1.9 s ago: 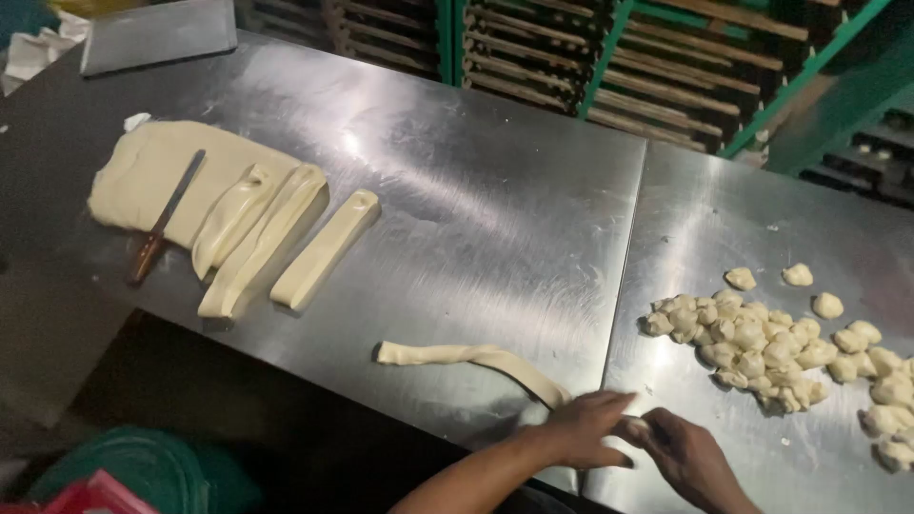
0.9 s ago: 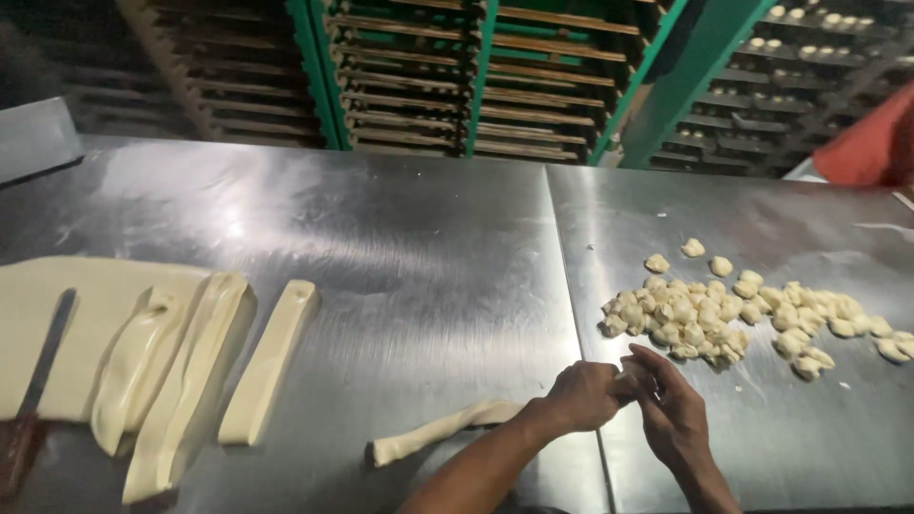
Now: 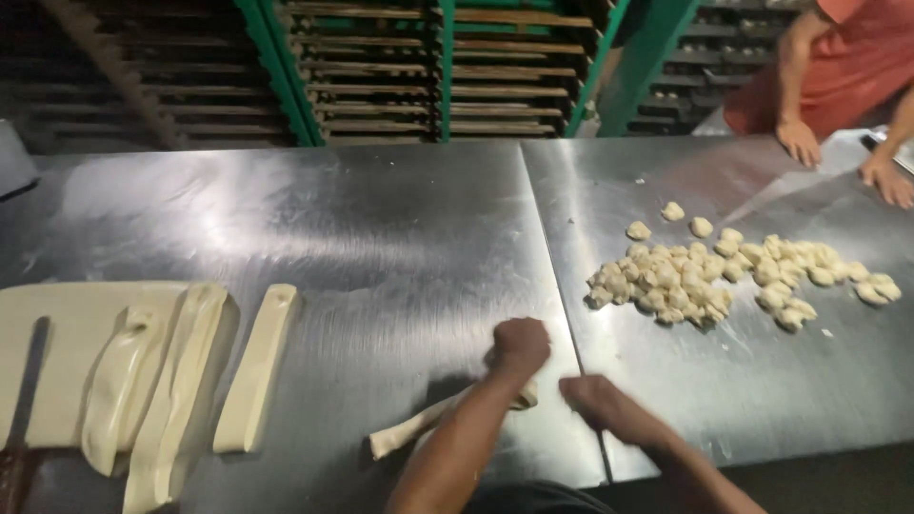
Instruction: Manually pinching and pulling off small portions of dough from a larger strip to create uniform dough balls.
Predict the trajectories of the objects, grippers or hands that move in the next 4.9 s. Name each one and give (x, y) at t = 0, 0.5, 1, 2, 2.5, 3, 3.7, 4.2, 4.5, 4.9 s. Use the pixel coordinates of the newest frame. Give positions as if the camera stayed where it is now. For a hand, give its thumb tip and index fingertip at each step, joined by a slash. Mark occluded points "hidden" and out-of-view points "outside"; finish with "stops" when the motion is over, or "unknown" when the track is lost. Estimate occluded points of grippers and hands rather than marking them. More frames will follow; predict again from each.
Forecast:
long dough rope: (436, 415) (469, 414) (455, 412) (466, 414) (432, 421) (541, 337) (426, 421) (451, 423) (447, 427) (401, 439)
left hand: (540, 338)/(537, 341) (570, 348)/(566, 334) (572, 337)/(568, 338) (580, 350)/(565, 355) (501, 341)/(502, 340) (544, 351)/(539, 351) (493, 348)/(490, 339) (543, 358)/(529, 362) (526, 334)/(523, 339) (485, 380)/(477, 345)
right hand: (563, 383)/(573, 411) (590, 333)/(579, 318) (578, 303)/(578, 323) (573, 325)/(565, 315) (552, 352)/(564, 372) (573, 328)/(576, 311) (565, 379)/(571, 383) (541, 331)/(533, 320) (537, 313)/(537, 329) (518, 353)/(518, 319)

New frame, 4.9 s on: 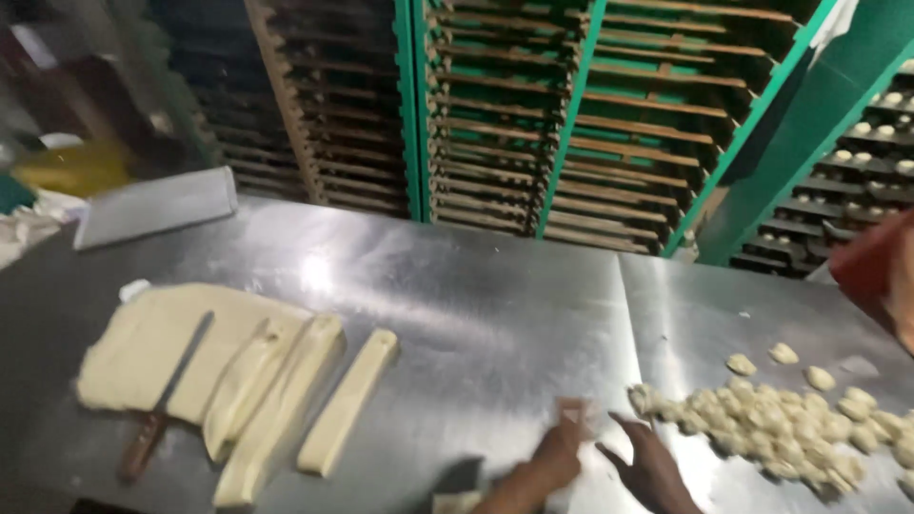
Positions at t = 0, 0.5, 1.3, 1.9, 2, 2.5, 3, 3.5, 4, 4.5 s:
long dough rope: (464, 501) (488, 497) (556, 499) (535, 503) (536, 489) (520, 497) (568, 490) (557, 473) (679, 419) (601, 466)
left hand: (560, 468)/(559, 429) (605, 466)/(587, 460) (558, 434)/(553, 406) (675, 478)/(664, 474) (670, 444)/(662, 450) (598, 441)/(599, 394) (644, 453)/(637, 454) (546, 432)/(549, 406) (696, 440)/(690, 438) (602, 414)/(599, 414)
right hand: (603, 448)/(610, 412) (626, 450)/(623, 436) (629, 467)/(638, 456) (682, 427)/(666, 423) (684, 419)/(676, 433) (634, 436)/(642, 396) (644, 409)/(624, 407) (619, 462)/(610, 453) (707, 411)/(701, 401) (651, 490)/(645, 503)

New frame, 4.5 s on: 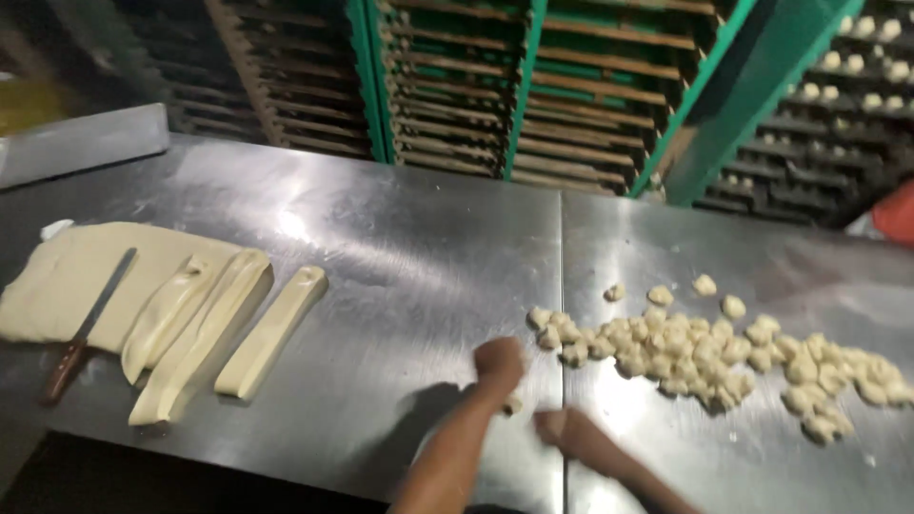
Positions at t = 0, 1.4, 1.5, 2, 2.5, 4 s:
long dough rope: (511, 404) (507, 344) (506, 338) hidden hidden hidden
left hand: (516, 357)/(514, 358) (477, 355)/(492, 306) (490, 351)/(514, 297) (554, 362)/(547, 367) (491, 350)/(490, 345) (470, 358)/(475, 319)
right hand: (541, 421)/(537, 433) (538, 344)/(544, 319) (513, 349)/(517, 320) (556, 327)/(548, 323) (504, 380)/(510, 383) (507, 340)/(505, 328)

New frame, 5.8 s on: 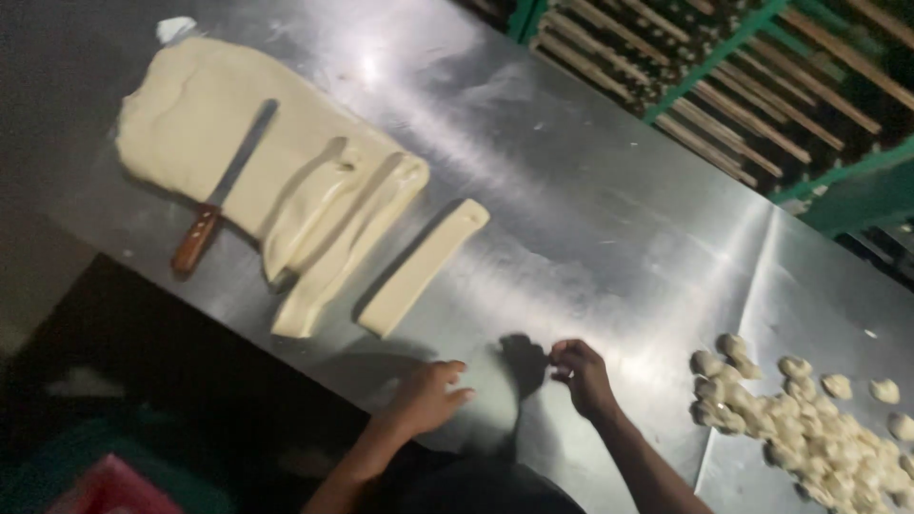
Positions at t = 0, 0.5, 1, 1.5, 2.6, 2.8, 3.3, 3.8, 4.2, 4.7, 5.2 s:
straight-cut dough strip: (423, 267) (413, 272) (571, 398) (563, 408) (592, 405) (580, 417) (547, 405) (548, 402) (569, 411) (576, 429) (562, 434)
left hand: (471, 394)/(462, 367) (397, 329)/(375, 294) (474, 387)/(480, 372) (547, 340)/(531, 288) outside/(694, 491) outside/(679, 489) (650, 423)/(625, 413) (680, 485)/(675, 461) (692, 493)/(681, 483) (737, 488)/(726, 484) (687, 457)/(727, 416)
right hand: (560, 353)/(558, 347) (438, 223)/(453, 210) (668, 453)/(687, 423) (632, 495)/(657, 466) outside outside/(697, 511) (668, 463)/(669, 455) (689, 472)/(711, 450) (726, 502)/(738, 484) (771, 475)/(752, 483) (756, 509)/(785, 479)

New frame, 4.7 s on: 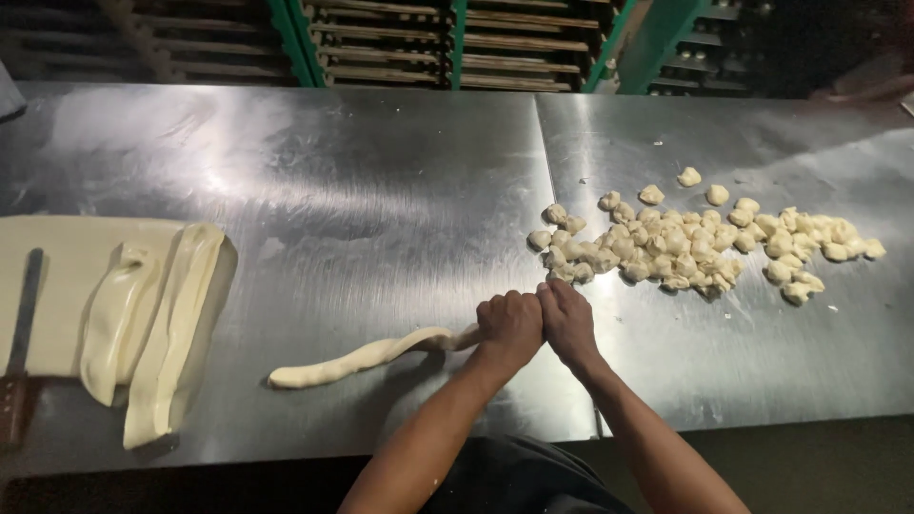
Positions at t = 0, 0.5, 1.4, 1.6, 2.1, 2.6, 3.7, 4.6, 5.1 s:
straight-cut dough strip: (393, 347) (389, 359) (321, 364) (322, 366) (337, 343) (337, 363) (297, 370) (431, 325) (403, 331)
left hand: (534, 311)/(529, 314) (499, 313)/(501, 264) (394, 315)/(393, 294) (409, 322)/(427, 274) (474, 304)/(470, 308) (438, 288)/(444, 245) (418, 299)/(416, 250) (435, 284)/(436, 279) (472, 277)/(470, 286)
right hand: (542, 284)/(543, 300) (522, 314)/(523, 278) (387, 366)/(409, 371) (409, 299)/(420, 271) (477, 263)/(477, 277) (494, 266)/(500, 241) (425, 284)/(433, 259) (488, 311)/(490, 312) (480, 257)/(482, 238)

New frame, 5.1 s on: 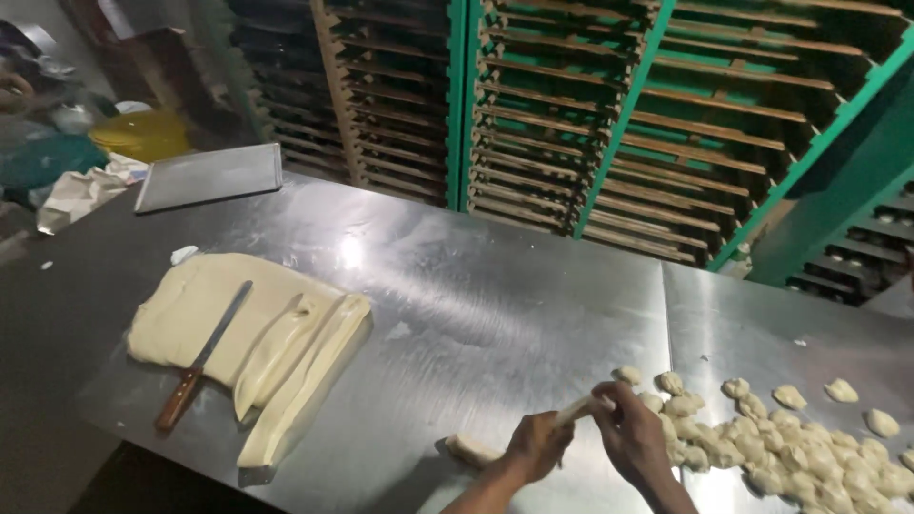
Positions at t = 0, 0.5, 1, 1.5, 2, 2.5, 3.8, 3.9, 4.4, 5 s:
straight-cut dough strip: (493, 458) (476, 450) (485, 451) (470, 442) (486, 450) hidden (513, 461) hidden hidden hidden
left hand: (574, 428)/(569, 436) (586, 443)/(579, 436) (594, 472)/(585, 464) (537, 425)/(545, 382) (571, 451)/(557, 449) (559, 434)/(554, 438) (525, 421)/(525, 415) (544, 430)/(549, 409) (612, 466)/(607, 462) (470, 398)/(474, 366)
right hand: (589, 412)/(595, 393) (591, 403)/(583, 402) (603, 429)/(597, 431) (599, 442)/(605, 419) (569, 442)/(574, 422) (577, 437)/(566, 454) (604, 449)/(591, 447) (603, 452)/(598, 429) (618, 429)/(611, 418) (510, 419)/(518, 397)

